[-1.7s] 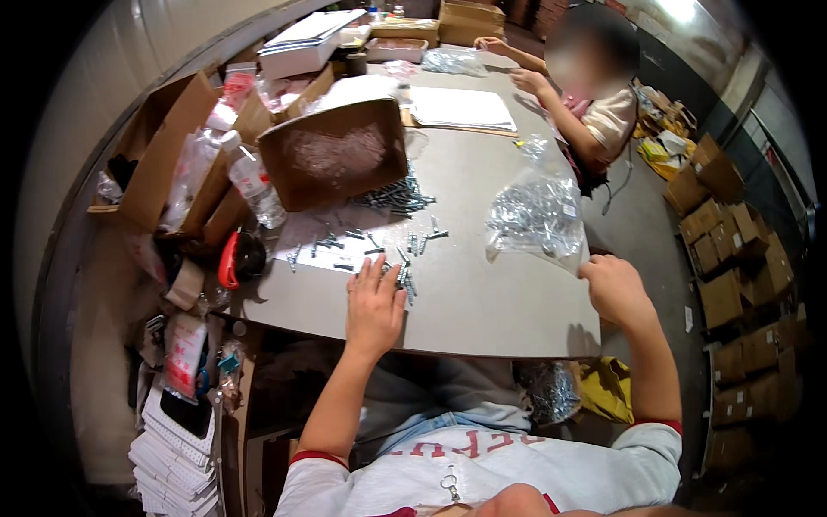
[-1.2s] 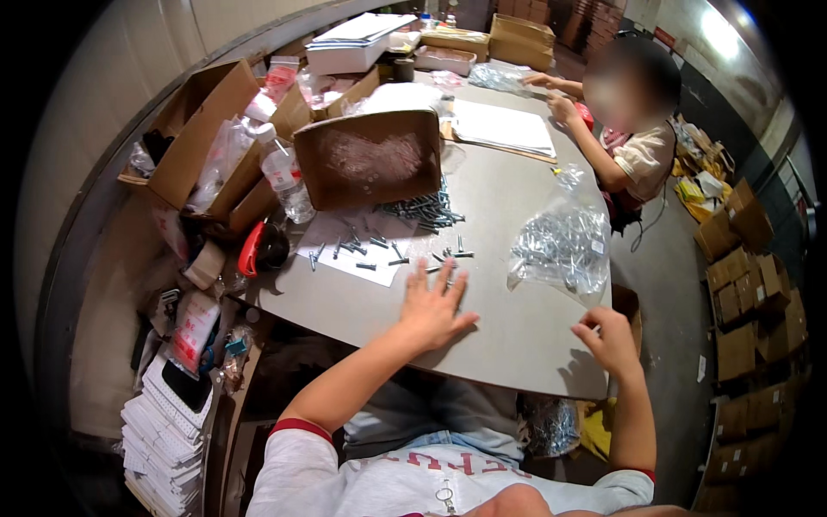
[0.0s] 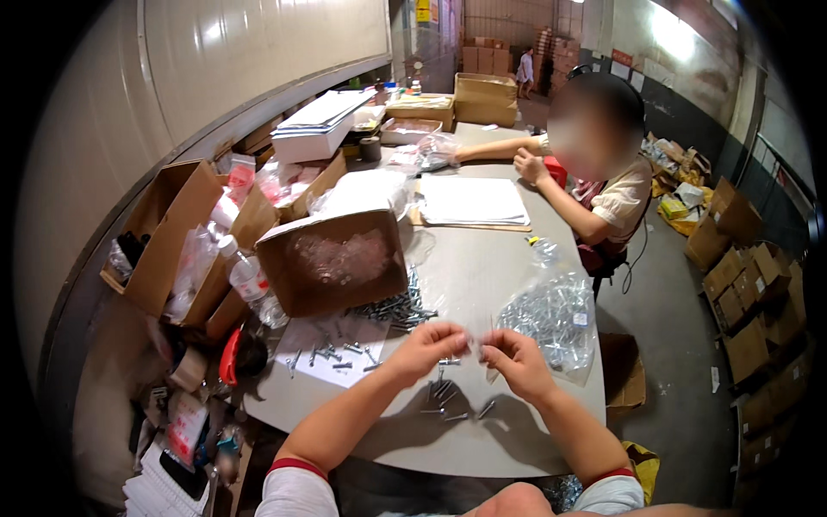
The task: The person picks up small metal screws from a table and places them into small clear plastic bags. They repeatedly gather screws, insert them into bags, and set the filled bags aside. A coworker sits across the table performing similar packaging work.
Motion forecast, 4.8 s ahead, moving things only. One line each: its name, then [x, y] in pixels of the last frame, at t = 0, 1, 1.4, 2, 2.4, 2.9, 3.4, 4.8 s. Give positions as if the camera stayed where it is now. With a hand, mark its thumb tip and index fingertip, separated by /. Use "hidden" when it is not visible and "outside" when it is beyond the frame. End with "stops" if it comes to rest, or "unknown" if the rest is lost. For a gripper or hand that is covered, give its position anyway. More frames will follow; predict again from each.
small clear zip bag: [476, 343] [475, 365] [473, 379] [450, 373] [458, 359] [412, 449] [451, 491] [455, 494]
small bunch of metal screws: hidden hidden hidden [454, 414] [454, 414] [454, 414] [437, 411] hidden
left hand: [461, 338]/[467, 342] [476, 371]/[477, 371] [475, 380]/[468, 379] [456, 334]/[454, 362] [465, 358]/[450, 332] [436, 469]/[430, 451] [468, 506]/[464, 499] [471, 514]/[477, 495]
right hand: [485, 351]/[481, 344] [486, 380]/[480, 363] [489, 380]/[477, 371] [475, 399]/[459, 378] [499, 383]/[470, 371] [500, 429]/[494, 419] [454, 420]/[446, 410] [518, 402]/[508, 395]

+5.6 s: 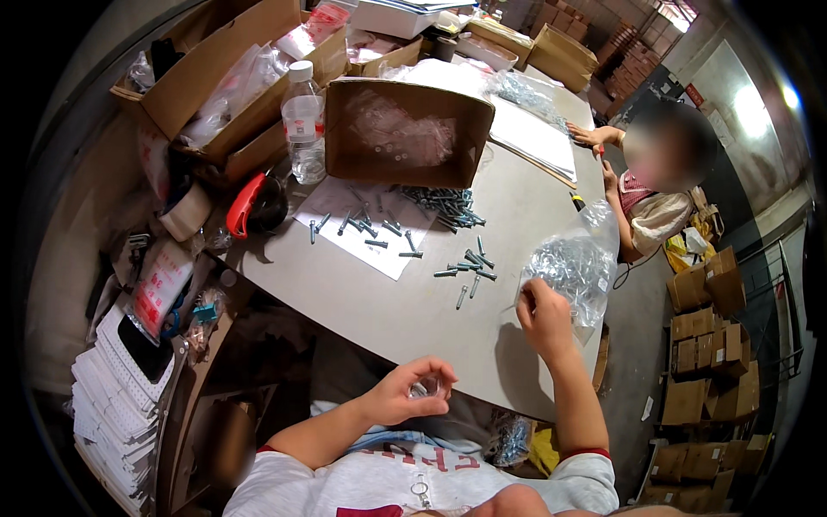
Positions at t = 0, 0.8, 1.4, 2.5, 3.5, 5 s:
small clear zip bag: [424, 389] [439, 408] [434, 416] [480, 334] [458, 342] [467, 324]
left hand: [449, 413]/[457, 384] [457, 425]/[462, 412] [456, 427]/[467, 410] [497, 353]/[499, 306] [472, 295]/[493, 305] [465, 316]/[459, 314]
right hand: [526, 299]/[525, 291] [477, 302]/[482, 291] [468, 404]/[448, 395] [495, 312]/[495, 298] [474, 310]/[468, 306] [484, 327]/[485, 320]

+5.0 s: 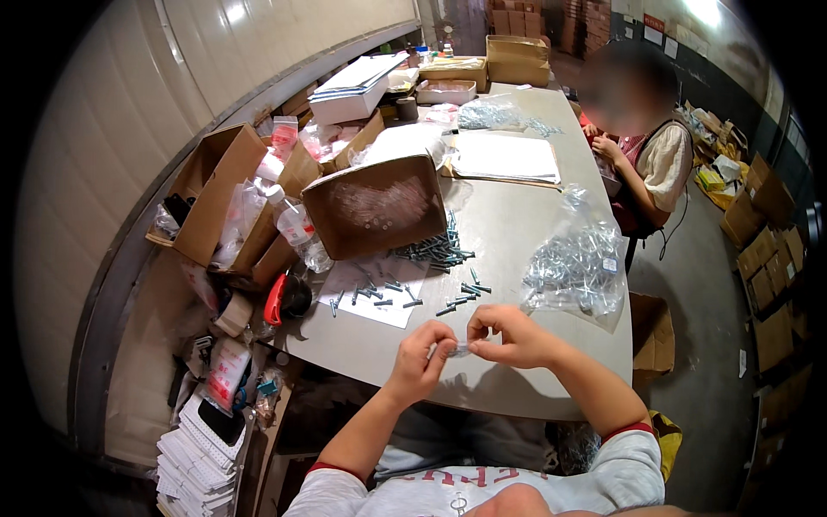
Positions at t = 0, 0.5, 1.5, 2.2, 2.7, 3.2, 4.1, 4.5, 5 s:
small clear zip bag: hidden hidden hidden hidden [378, 209] [504, 300] [509, 295] [507, 300] [501, 296]
loose group of metal screws: [375, 291] [375, 291] [431, 296] [450, 290] stops
left hand: [454, 342]/[451, 342] [434, 339]/[436, 339] [450, 298]/[425, 270] [404, 223]/[379, 204] [389, 211]/[391, 207] [497, 288]/[501, 286] [502, 296]/[503, 300] [504, 297]/[502, 295] [498, 289]/[504, 290]
right hand: [473, 348]/[477, 341] [469, 348]/[479, 342] [643, 395]/[654, 397] [489, 349]/[492, 331] [491, 307]/[497, 294] [523, 285]/[539, 261] [513, 301]/[516, 282] [517, 300]/[518, 287] [513, 305]/[507, 276]

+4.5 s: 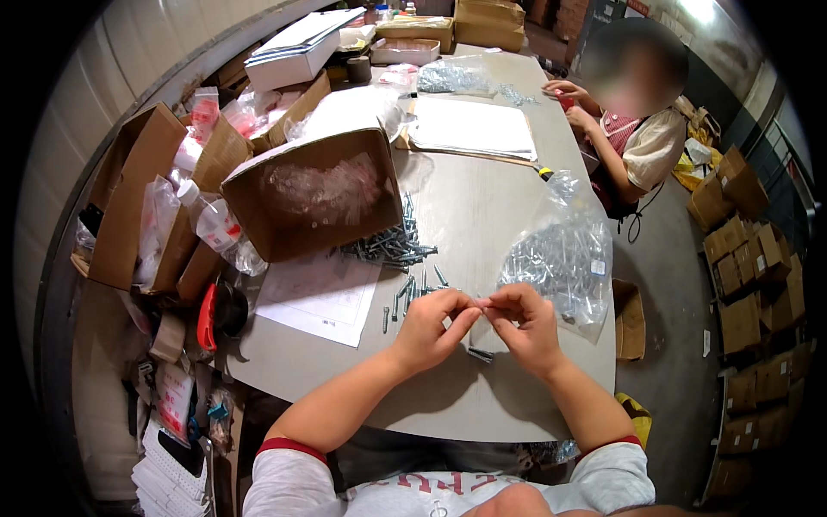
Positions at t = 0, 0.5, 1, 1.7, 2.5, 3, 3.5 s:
small clear zip bag: [479, 314] [472, 309] [480, 310] [452, 333] [434, 293] [459, 461] [464, 459]
left hand: [476, 312]/[473, 306] [468, 300]/[475, 298] [477, 311]/[472, 312] [453, 271]/[456, 297] [453, 292]/[440, 276] [472, 483]/[478, 467] [478, 479]/[481, 459]
right hand: [492, 314]/[493, 298] [487, 320]/[482, 292] [492, 314]/[493, 297] [486, 338]/[468, 327] [490, 313]/[486, 299] [492, 364]/[488, 353] [454, 346]/[456, 339]

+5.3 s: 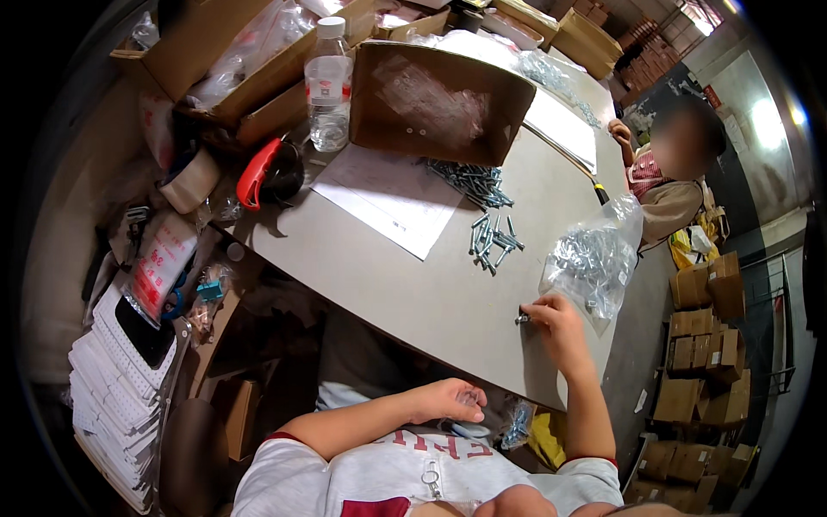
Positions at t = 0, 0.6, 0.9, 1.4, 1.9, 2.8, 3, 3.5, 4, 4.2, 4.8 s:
small clear zip bag: [468, 399] [469, 410] [460, 407] [473, 410] [494, 366] [525, 335] [512, 348] [516, 324] [520, 315] [514, 320] [518, 301]
left hand: [479, 421]/[481, 410] [480, 432]/[483, 412] [477, 425]/[479, 404] [490, 420]/[491, 411] [516, 384]/[520, 361] [541, 332]/[534, 304] [539, 329]/[529, 302] [515, 299]/[513, 290] [510, 294]/[509, 295] [511, 299]/[508, 299] [510, 317]/[512, 278]
right hand: [538, 325]/[526, 308] [515, 267]/[513, 250] [508, 272]/[509, 258] [504, 399]/[496, 388] [558, 275]/[559, 271] [545, 318]/[539, 311] [526, 333]/[519, 332] [528, 316]/[534, 309] [531, 315]/[535, 306] [526, 317]/[528, 311] [541, 288]/[538, 292]

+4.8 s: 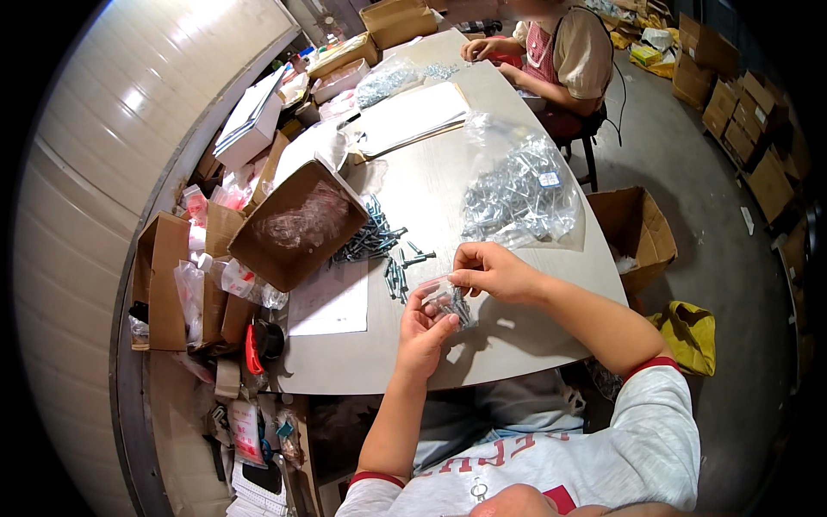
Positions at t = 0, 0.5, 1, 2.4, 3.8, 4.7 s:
small clear zip bag: [447, 302] [431, 294] [435, 293] [458, 305] hidden hidden
small clear zip bag: hidden hidden hidden hidden [321, 229] [451, 267]
left hand: [454, 318]/[437, 286] [443, 311]/[410, 284] [442, 310]/[405, 283] [431, 305]/[437, 300] [341, 238]/[328, 235] [443, 261]/[452, 258]
right hand: [451, 279]/[457, 281] [454, 303]/[440, 265] [458, 300]/[442, 260] [451, 297]/[457, 291] [571, 225]/[571, 180] [462, 263]/[452, 251]

